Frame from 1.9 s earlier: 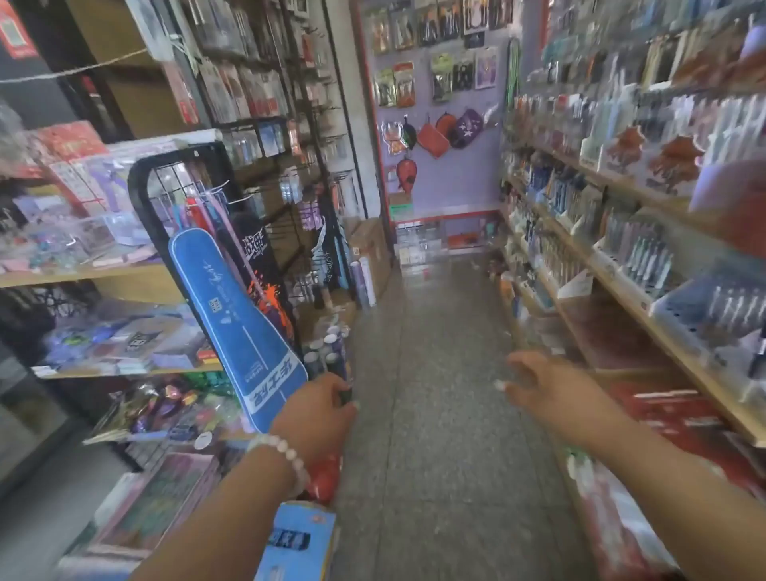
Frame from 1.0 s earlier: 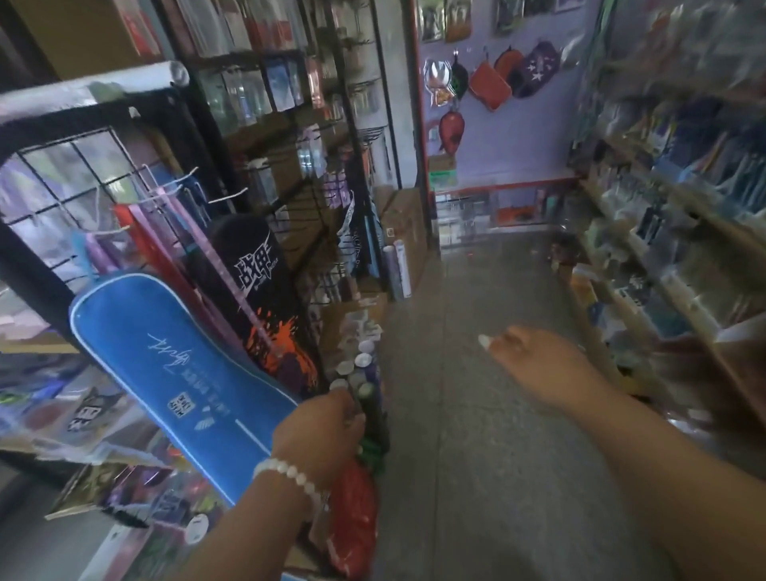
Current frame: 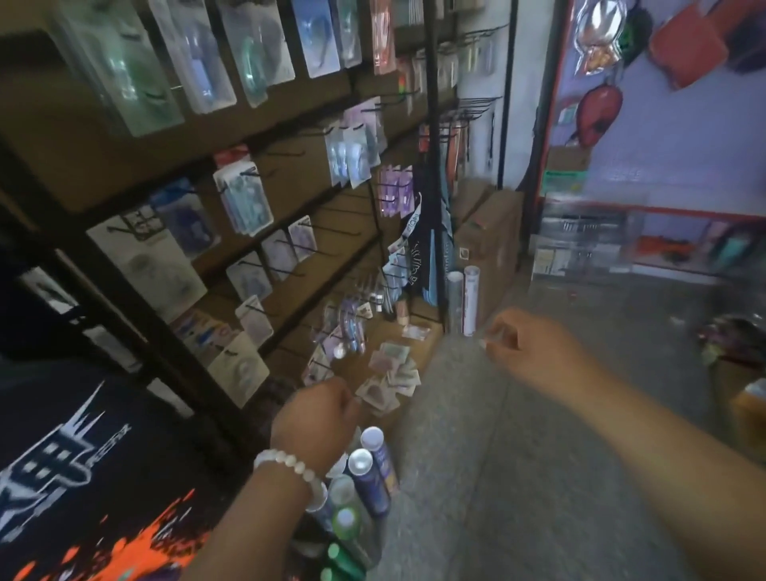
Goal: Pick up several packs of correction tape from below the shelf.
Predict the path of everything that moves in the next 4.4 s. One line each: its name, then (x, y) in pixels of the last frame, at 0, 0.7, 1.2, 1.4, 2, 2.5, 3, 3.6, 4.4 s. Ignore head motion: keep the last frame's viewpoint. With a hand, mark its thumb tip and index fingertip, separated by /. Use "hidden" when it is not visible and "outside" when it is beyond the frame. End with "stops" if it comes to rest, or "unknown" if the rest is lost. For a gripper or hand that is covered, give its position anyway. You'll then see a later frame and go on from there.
left hand: (356, 393)/(346, 405) (420, 264)/(411, 272) (434, 239)/(424, 243) (422, 227)/(412, 228) (396, 222)/(382, 224) (411, 244)/(403, 249) (420, 301)/(417, 307) (415, 334)/(408, 337) (412, 331)/(405, 336)
right hand: (480, 342)/(488, 338) (475, 209)/(479, 210) (471, 191)/(471, 192) (458, 184)/(461, 184) (413, 190)/(415, 192) (418, 216)/(418, 217) (431, 287)/(432, 287) (416, 328)/(416, 320) (412, 328)/(412, 325)

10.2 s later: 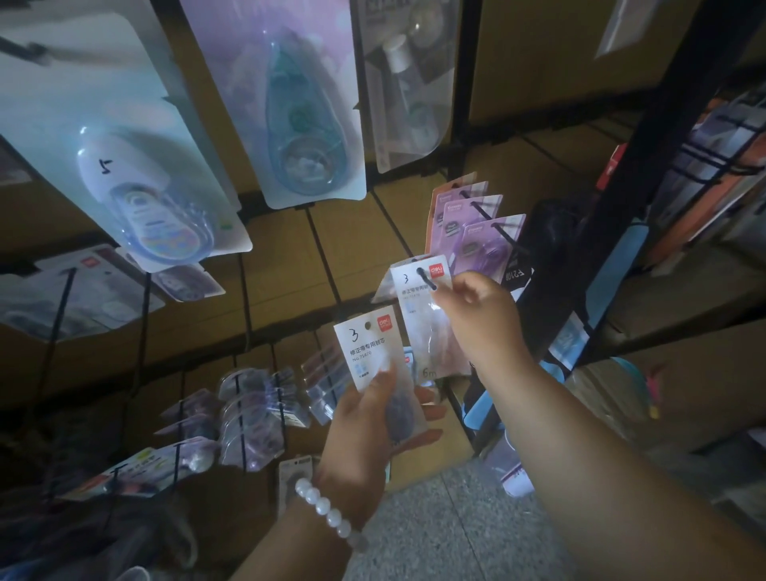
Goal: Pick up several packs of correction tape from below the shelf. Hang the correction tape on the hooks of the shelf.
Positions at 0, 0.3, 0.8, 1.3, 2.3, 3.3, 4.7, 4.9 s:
small pink 6m correction tape pack: (430, 319) (413, 293) (397, 268) stops
small blue 6m correction tape pack: (382, 375) (389, 370) (428, 358) (449, 336) (417, 286) hidden hidden hidden
left hand: (389, 361)/(411, 375) (393, 359)/(408, 360) (437, 347)/(441, 337) (419, 293)/(429, 319) (400, 270)/(400, 282) (353, 501)/(339, 503) (349, 484)/(350, 490) (340, 473)/(343, 473)
right hand: (434, 279)/(439, 295) (420, 253)/(426, 271) (443, 318)/(442, 322) (457, 289)/(460, 299) (430, 257)/(439, 262) (405, 461)/(417, 460) (352, 470)/(364, 471) (346, 463)/(358, 471)

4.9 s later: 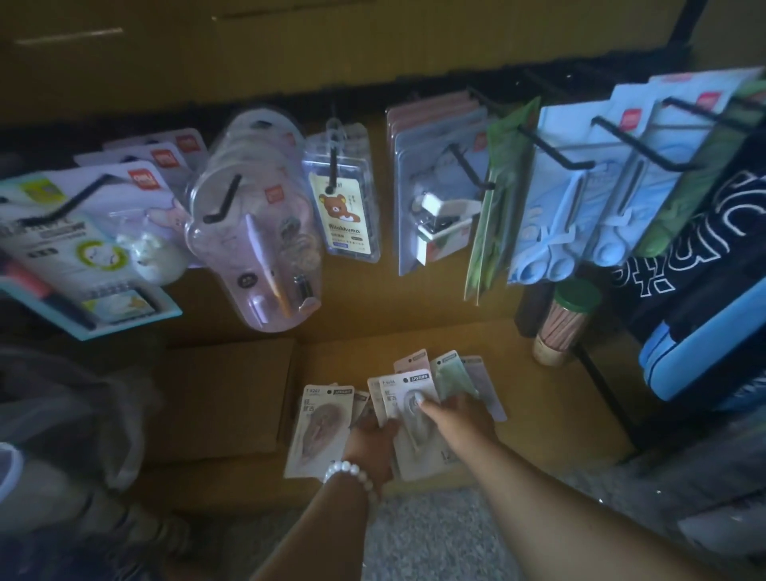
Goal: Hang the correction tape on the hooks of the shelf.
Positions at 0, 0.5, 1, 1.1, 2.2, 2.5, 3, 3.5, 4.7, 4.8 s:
green 12m correction tape pack: (418, 423) (444, 400) hidden hidden hidden hidden hidden hidden hidden hidden
pink 12m correction tape pack: (378, 405) (384, 387) (453, 275) hidden hidden hidden hidden hidden hidden hidden
left hand: (400, 413)/(404, 417) (416, 411)/(420, 403) (671, 330)/(674, 311) unknown
right hand: (415, 395)/(432, 417) (427, 383)/(428, 395) unknown

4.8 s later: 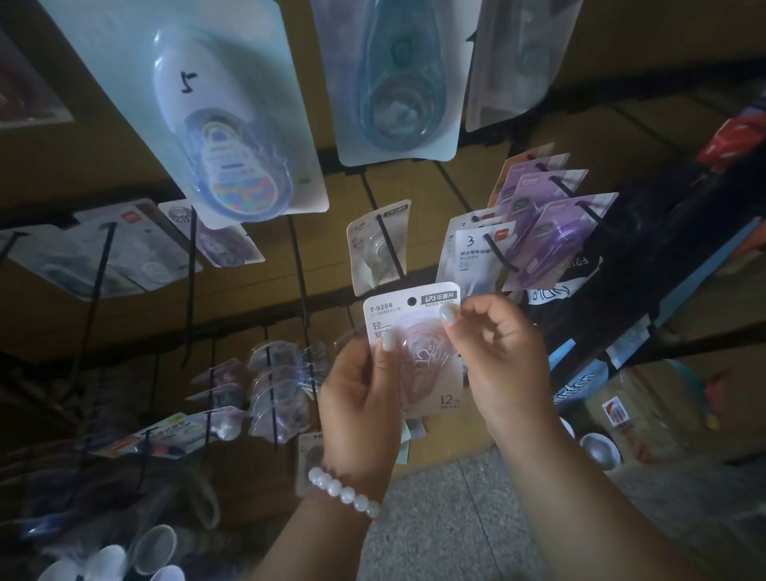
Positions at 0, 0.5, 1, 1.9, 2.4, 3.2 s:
pink 12m correction tape pack: (416, 352) (427, 354) (432, 356) (400, 308) (386, 262) (395, 248)
left hand: (389, 335)/(403, 366) (400, 333)/(409, 367) (402, 329)/(411, 372) (376, 286)/(389, 324) (361, 240)/(369, 276) (332, 382)/(330, 387)
right hand: (440, 307)/(450, 317) (446, 305)/(457, 315) (453, 304)/(462, 313) (428, 268)/(435, 272) (414, 221)/(419, 237) (398, 360)/(402, 370)

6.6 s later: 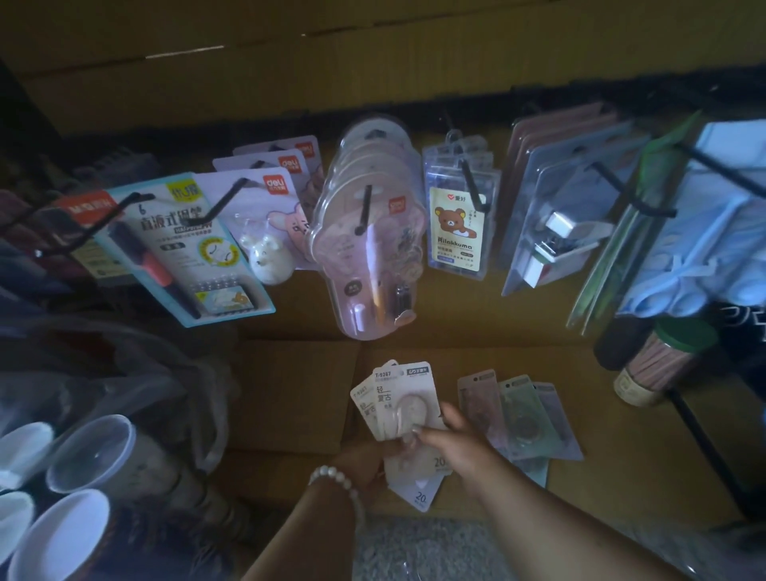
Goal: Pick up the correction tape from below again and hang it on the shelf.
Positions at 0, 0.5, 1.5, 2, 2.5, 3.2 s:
pink 20m correction tape pack: (412, 422) (440, 449) hidden hidden hidden outside
left hand: (416, 444)/(410, 438) (430, 439)/(418, 433) unknown
right hand: (407, 429)/(413, 409) (436, 463)/(434, 416) unknown

